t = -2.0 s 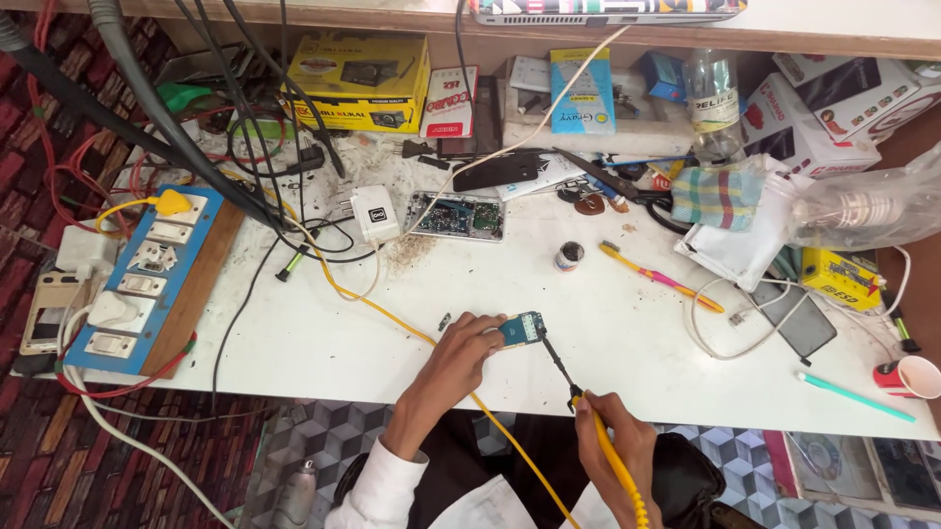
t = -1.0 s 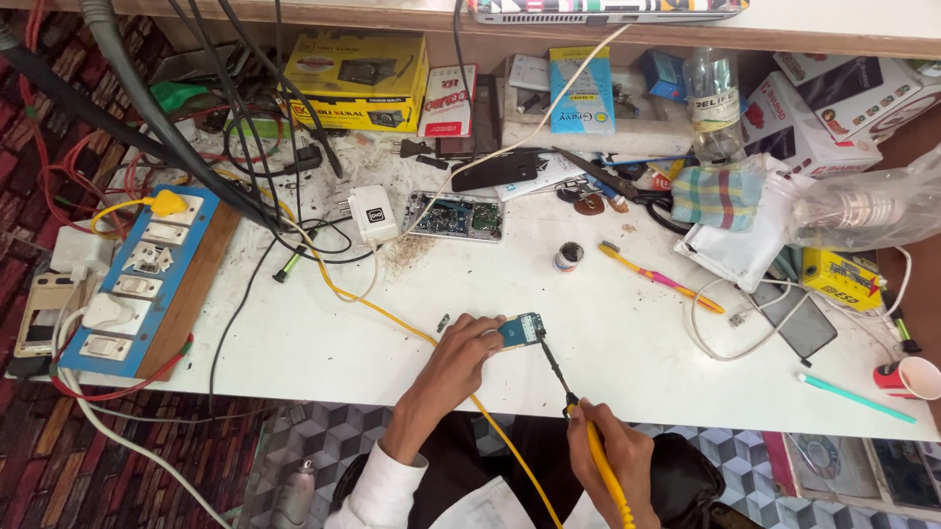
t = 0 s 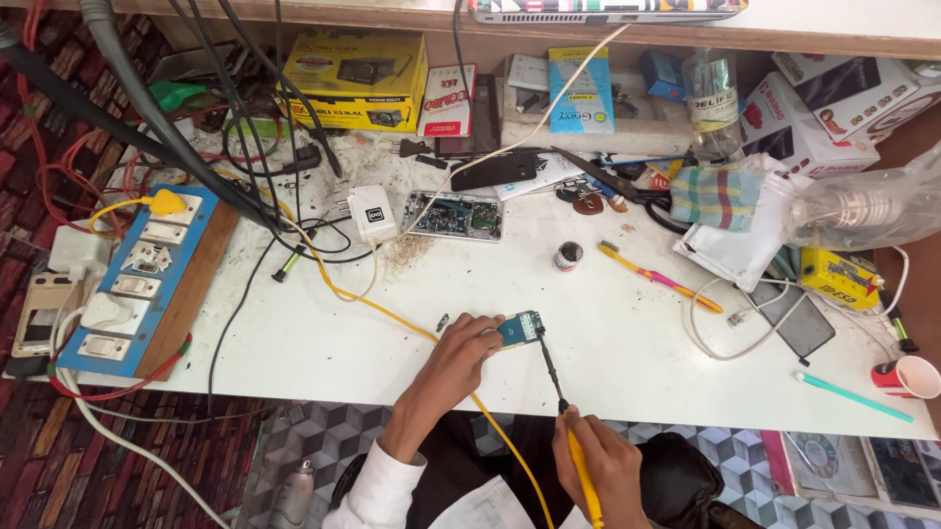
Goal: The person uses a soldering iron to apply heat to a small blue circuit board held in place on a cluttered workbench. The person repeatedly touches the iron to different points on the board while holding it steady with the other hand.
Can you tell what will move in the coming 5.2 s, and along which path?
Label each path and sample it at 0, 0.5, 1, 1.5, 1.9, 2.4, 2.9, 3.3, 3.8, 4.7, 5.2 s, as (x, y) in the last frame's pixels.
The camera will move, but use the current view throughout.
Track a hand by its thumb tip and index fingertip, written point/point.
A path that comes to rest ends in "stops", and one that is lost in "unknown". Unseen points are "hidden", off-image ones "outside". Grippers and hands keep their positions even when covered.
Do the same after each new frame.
yellow-handled soldering iron: (569, 426) (583, 418) (569, 426) (558, 426) (562, 423) (582, 415) (577, 424) (573, 422) (574, 421) (590, 422) (585, 421)
right hand: (562, 421)/(568, 411) (578, 408)/(584, 418) (561, 421)/(569, 411) (551, 423)/(559, 412) (554, 418)/(562, 414) (573, 405)/(581, 406) (569, 416)/(576, 415) (568, 413)/(574, 413) (565, 412)/(573, 414) (586, 415)/(593, 420) (584, 413)/(586, 420)

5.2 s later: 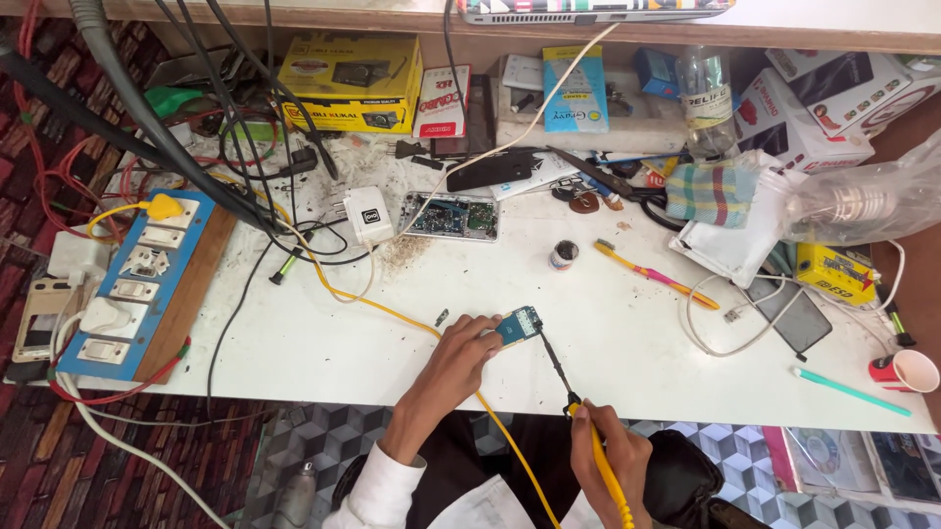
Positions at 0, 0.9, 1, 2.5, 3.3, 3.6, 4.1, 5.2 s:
yellow-handled soldering iron: (584, 417) (580, 411) (587, 405) (626, 370) (624, 364) (622, 361) (620, 369) (624, 400)
right hand: (582, 409)/(584, 416) (573, 399)/(576, 403) (585, 393)/(585, 405) (630, 357)/(620, 373) (624, 350)/(619, 369) (620, 350)/(614, 362) (614, 369)/(608, 357) (620, 395)/(616, 390)

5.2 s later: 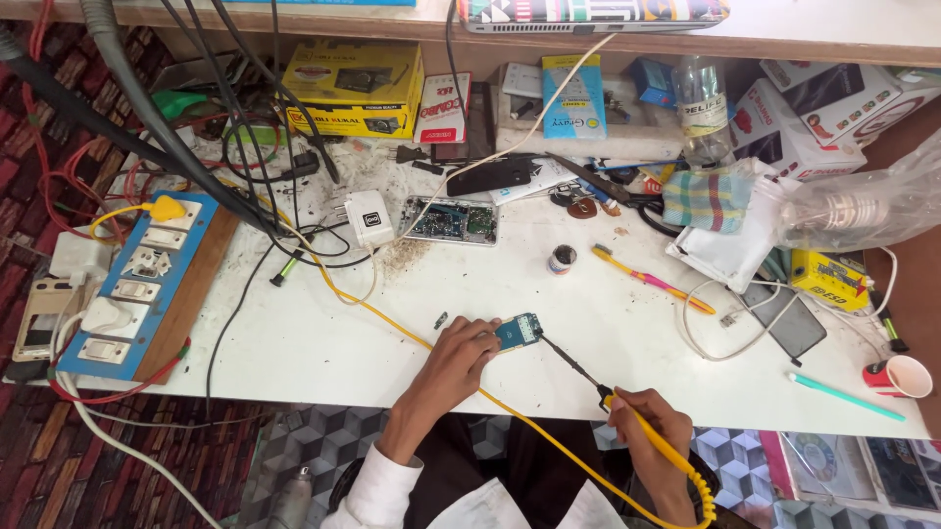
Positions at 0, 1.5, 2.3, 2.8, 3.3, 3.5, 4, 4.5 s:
yellow-handled soldering iron: (620, 406) (579, 425) (592, 425) (595, 426) (593, 425) (590, 426) (582, 431) (603, 420)
left hand: (492, 358)/(496, 349) (485, 356)/(489, 357) (483, 358)/(499, 333) (464, 369)/(498, 337) (466, 359)/(494, 331) stops
right hand: (616, 401)/(612, 396) (570, 423)/(575, 410) (591, 420)/(596, 416) (593, 419)/(600, 420) (593, 418)/(598, 419) (589, 419)/(595, 422) (580, 422)/(583, 418) (605, 409)/(599, 425)

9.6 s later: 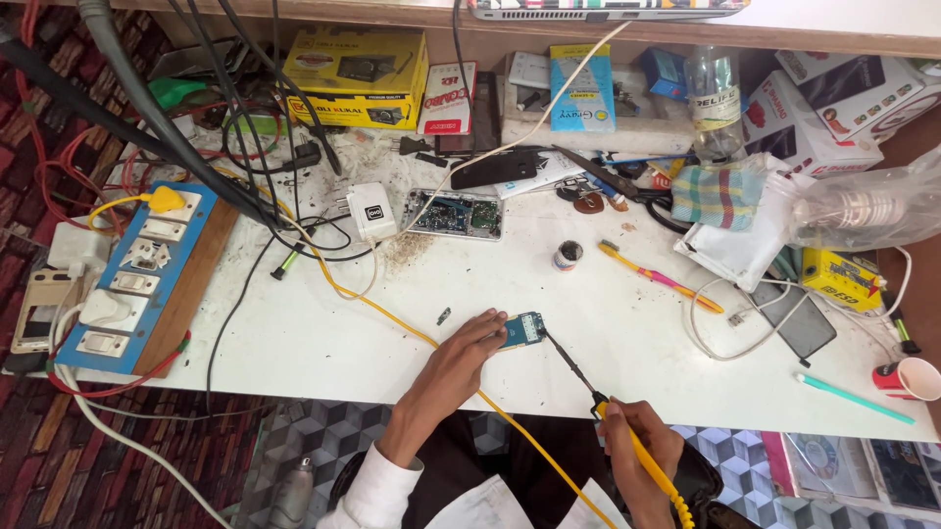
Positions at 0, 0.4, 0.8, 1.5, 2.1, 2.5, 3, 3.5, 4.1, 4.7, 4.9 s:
yellow-handled soldering iron: (612, 416) (610, 420) (600, 425) (575, 430) (562, 423) (569, 421) (575, 425) (566, 418) (562, 415) stops
left hand: (480, 352)/(503, 333) (482, 353)/(504, 333) (480, 353)/(503, 333) (478, 355)/(504, 334) (478, 356)/(502, 335) (483, 353)/(502, 335) (488, 353)/(503, 335) (501, 359)/(505, 334) stops
right hand: (614, 405)/(606, 412) (609, 407)/(603, 415) (601, 418)/(600, 418) (571, 425)/(580, 419) (555, 417)/(563, 416) (563, 411)/(568, 409) (571, 417)/(577, 417) (559, 410)/(566, 406) (554, 408)/(561, 400) stops

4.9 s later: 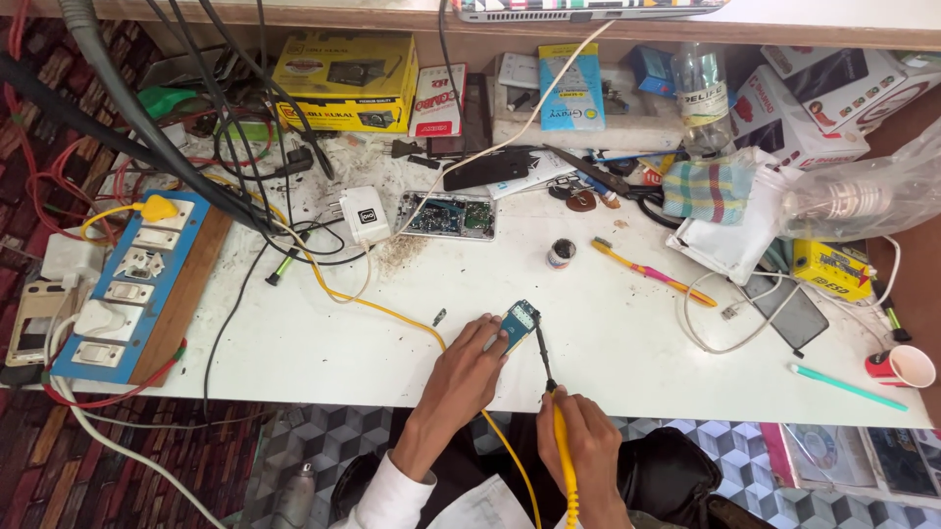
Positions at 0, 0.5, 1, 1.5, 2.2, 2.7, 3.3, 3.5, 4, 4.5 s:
yellow-handled soldering iron: (556, 406) (557, 402) (560, 400) (552, 402) (587, 405) (601, 433) (596, 431) (593, 423) stops
left hand: (500, 358)/(502, 333) (503, 358)/(503, 333) (503, 359)/(503, 334) (505, 359)/(503, 333) (478, 359)/(508, 329) (480, 346)/(496, 321) (496, 345)/(506, 321) (500, 343)/(499, 312) (507, 338)/(502, 314) (498, 333)/(502, 309)
right hand: (549, 399)/(557, 389) (549, 395)/(557, 388) (554, 390)/(559, 391) (544, 396)/(550, 385) (582, 395)/(589, 393) (602, 426)/(607, 426) (597, 421)/(597, 421) (595, 415)/(595, 415) stops

